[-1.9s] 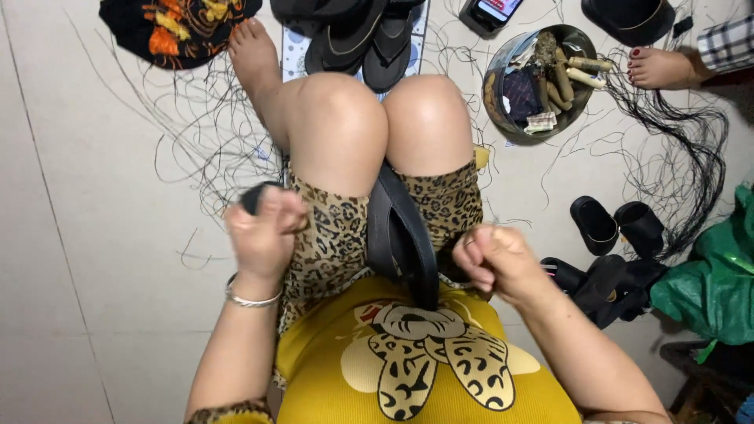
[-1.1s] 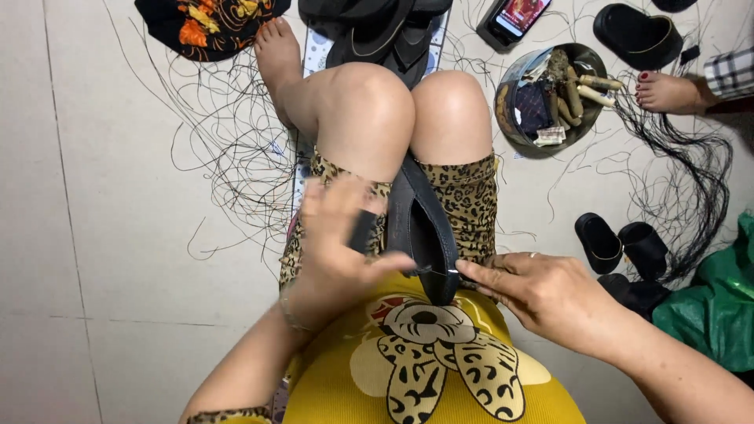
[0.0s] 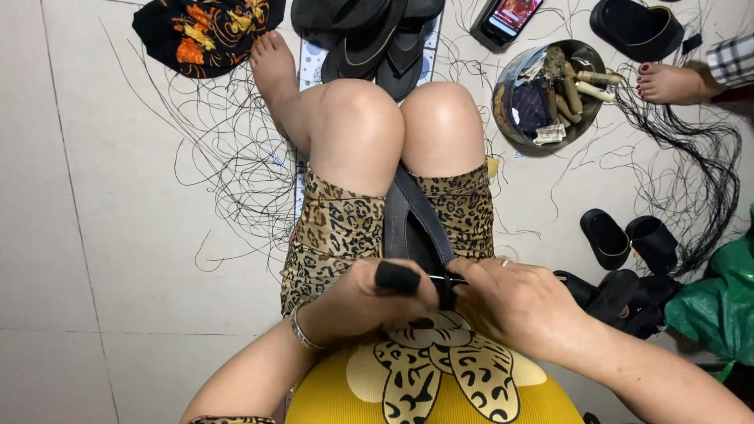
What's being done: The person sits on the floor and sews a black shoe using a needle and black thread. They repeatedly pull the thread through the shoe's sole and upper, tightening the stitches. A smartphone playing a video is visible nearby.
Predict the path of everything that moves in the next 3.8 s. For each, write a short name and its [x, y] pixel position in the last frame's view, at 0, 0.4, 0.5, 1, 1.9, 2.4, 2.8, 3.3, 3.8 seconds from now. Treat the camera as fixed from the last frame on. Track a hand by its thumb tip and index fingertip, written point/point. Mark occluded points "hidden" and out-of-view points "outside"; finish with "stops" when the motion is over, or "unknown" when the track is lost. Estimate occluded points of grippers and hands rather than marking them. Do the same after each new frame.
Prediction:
wooden-handled sewing awl: [457, 281] [448, 284] [447, 281] [451, 277] [503, 290] [474, 309] [488, 296] [506, 279] [493, 303]
black sewing thread: [431, 279] [428, 281] [423, 281] [431, 275] [465, 284] [440, 310] [538, 261] [335, 240] [439, 288]
left hand: [423, 309]/[437, 299] [420, 292]/[431, 275] [412, 284]/[412, 285] [428, 289]/[421, 298] [411, 271]/[416, 256] [433, 333]/[453, 310] [352, 298]/[345, 312] [179, 187]/[213, 208] [436, 304]/[435, 278]
right hand: [465, 297]/[457, 263] [467, 295]/[460, 274] [466, 292]/[460, 273] [470, 286]/[467, 270] [494, 285]/[494, 301] [448, 299]/[449, 308] outside [523, 276]/[509, 305] [450, 294]/[445, 296]

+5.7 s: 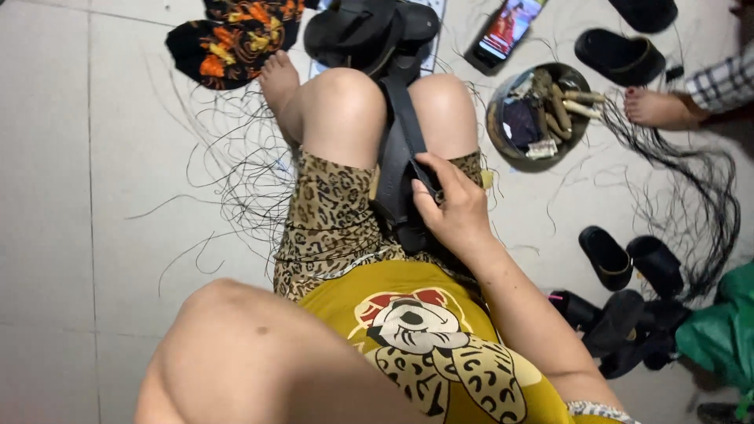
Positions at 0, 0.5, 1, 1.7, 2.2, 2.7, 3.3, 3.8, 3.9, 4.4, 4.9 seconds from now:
black flip-flop: [403, 163] [401, 151] [398, 150] [395, 146] [396, 155] [396, 155] [394, 158] [395, 158] [394, 157] stops
wooden-handled sewing awl: hidden hidden [458, 209] [435, 204] [423, 209] [495, 217] [475, 233] [477, 232] [481, 227] [483, 214] [456, 249]
black sewing thread: hidden hidden hidden hidden [401, 207] [450, 214] [428, 222] [430, 219] [436, 211] [430, 206] [424, 224]
right hand: [419, 184]/[420, 158] [418, 162]/[419, 134] [462, 218]/[442, 200] [443, 211]/[438, 204] [442, 222]/[429, 190] [499, 239]/[490, 193] [444, 230]/[444, 217] [452, 222]/[446, 233] [475, 208]/[465, 229] [481, 199]/[471, 204] [447, 236]/[441, 255]

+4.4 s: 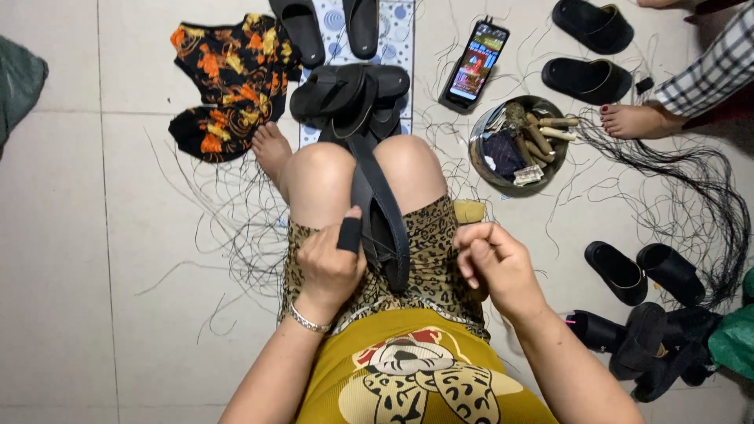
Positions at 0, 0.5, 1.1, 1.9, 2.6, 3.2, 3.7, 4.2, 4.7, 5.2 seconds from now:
black flip-flop: [379, 213] [379, 213] [379, 213] [379, 213] [379, 213] [379, 213] [392, 214] [385, 215] [387, 215] [395, 216]
wooden-handled sewing awl: [478, 256] [458, 291] [520, 227] [470, 265] [459, 265] [448, 265] [440, 264] [422, 263] [422, 260] [469, 260]
black sewing thread: [429, 251] [426, 268] [388, 250] [413, 268] [415, 253] [366, 205] [364, 205] [362, 206] [365, 203] [375, 202]
left hand: [350, 224]/[356, 216] [351, 223]/[355, 227] [315, 257]/[321, 249] [412, 315]/[423, 282] [399, 268]/[395, 259] [259, 245]/[226, 231] [420, 283]/[397, 221] [407, 282]/[391, 251] [400, 269]/[401, 275] [406, 255]/[402, 269]
right hand: [473, 243]/[466, 247] [447, 280]/[445, 298] [510, 221]/[510, 217] [445, 264]/[437, 237] [430, 258]/[426, 273] [455, 271]/[430, 252] [464, 269]/[433, 260] [429, 267]/[429, 251] [443, 269]/[426, 248] [465, 253]/[469, 274]

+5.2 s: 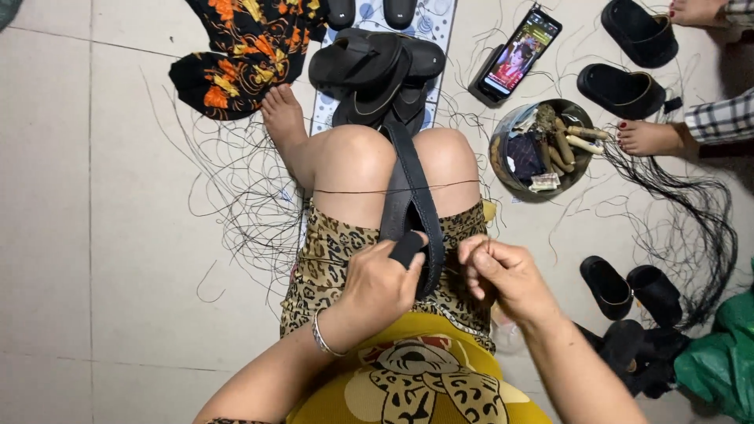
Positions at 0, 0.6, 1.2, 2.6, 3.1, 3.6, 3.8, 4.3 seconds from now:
wooden-handled sewing awl: [483, 261] [488, 288] [473, 287] [480, 263] [527, 243] [485, 242] [477, 259] [457, 262]
black sewing thread: [391, 191] [379, 188] [383, 194] [382, 198] [382, 194] [381, 215] [385, 203] [385, 203]
left hand: [421, 252]/[414, 265] [388, 247]/[394, 235] [381, 254]/[388, 240] [236, 181]/[258, 210] [288, 239]/[297, 260] [260, 224]/[244, 216] [394, 258]/[356, 196] [433, 283]/[416, 209]
right hand: [480, 255]/[481, 276] [480, 267]/[479, 290] [458, 283]/[460, 299] [486, 237]/[478, 272] [485, 250]/[491, 228] [479, 253]/[466, 222] [480, 268]/[460, 243] [472, 274]/[446, 254]

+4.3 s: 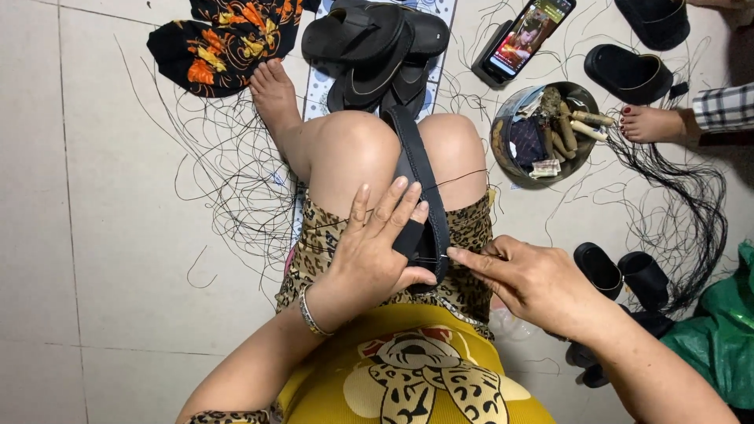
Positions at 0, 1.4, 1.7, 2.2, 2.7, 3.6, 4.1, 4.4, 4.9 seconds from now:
black flip-flop: [421, 198] [410, 200] [409, 197] [422, 205] [414, 206] [412, 212] [417, 207] stops
wooden-handled sewing awl: [465, 261] [440, 256] [439, 255] [476, 262] [489, 244] [472, 291] hidden hidden hidden
black sewing thread: [430, 186] [409, 197] [410, 195] [420, 197] [407, 194] [406, 203] [455, 237] [456, 243] [461, 245]
left hand: [438, 281]/[426, 203] [420, 272]/[407, 282] [438, 307]/[439, 293] [436, 258]/[429, 270] [430, 254]/[430, 229] [404, 245]/[411, 234] [358, 273]/[362, 269] [365, 301]/[366, 293] [332, 300]/[301, 308]
right hand: [480, 275]/[454, 252] [451, 260]/[455, 251] [450, 259]/[453, 251] [482, 272]/[461, 252] [481, 247]/[474, 263] [462, 278]/[463, 297] [626, 184]/[638, 184] [634, 198]/[634, 184] [704, 200]/[699, 200]

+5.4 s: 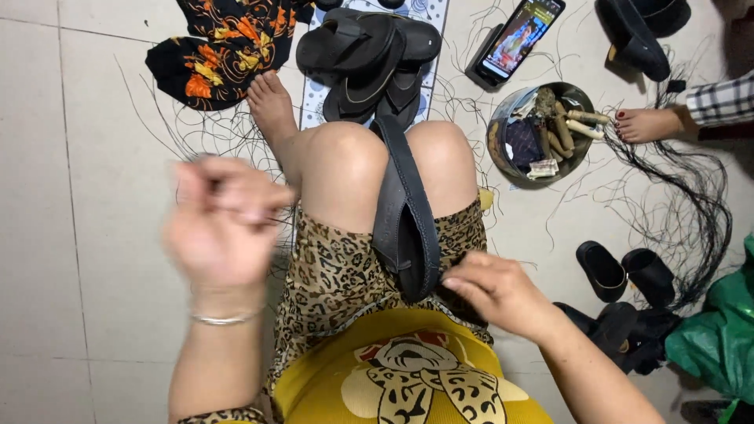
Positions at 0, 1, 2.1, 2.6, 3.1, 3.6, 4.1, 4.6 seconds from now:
wooden-handled sewing awl: [468, 279] [483, 256] [439, 253] [496, 267] [491, 285] [491, 279] [491, 272] [508, 263]
black sewing thread: [348, 236] [278, 251] [415, 256] [448, 257] [456, 278] [489, 246] [333, 258] [444, 251]
left hand: [180, 168]/[211, 167] [151, 229]/[137, 237] [432, 300]/[423, 302] [418, 252]/[412, 250] [388, 251]/[394, 230] [355, 294]/[319, 322] [187, 202]/[223, 213] [430, 273]/[427, 244]
right hand: [453, 279]/[442, 278] [493, 273]/[464, 244] [452, 260]/[451, 250] [510, 269]/[483, 244] [470, 293]/[468, 301] [727, 176]/[734, 174] [469, 273]/[460, 284] [475, 268]/[467, 262]

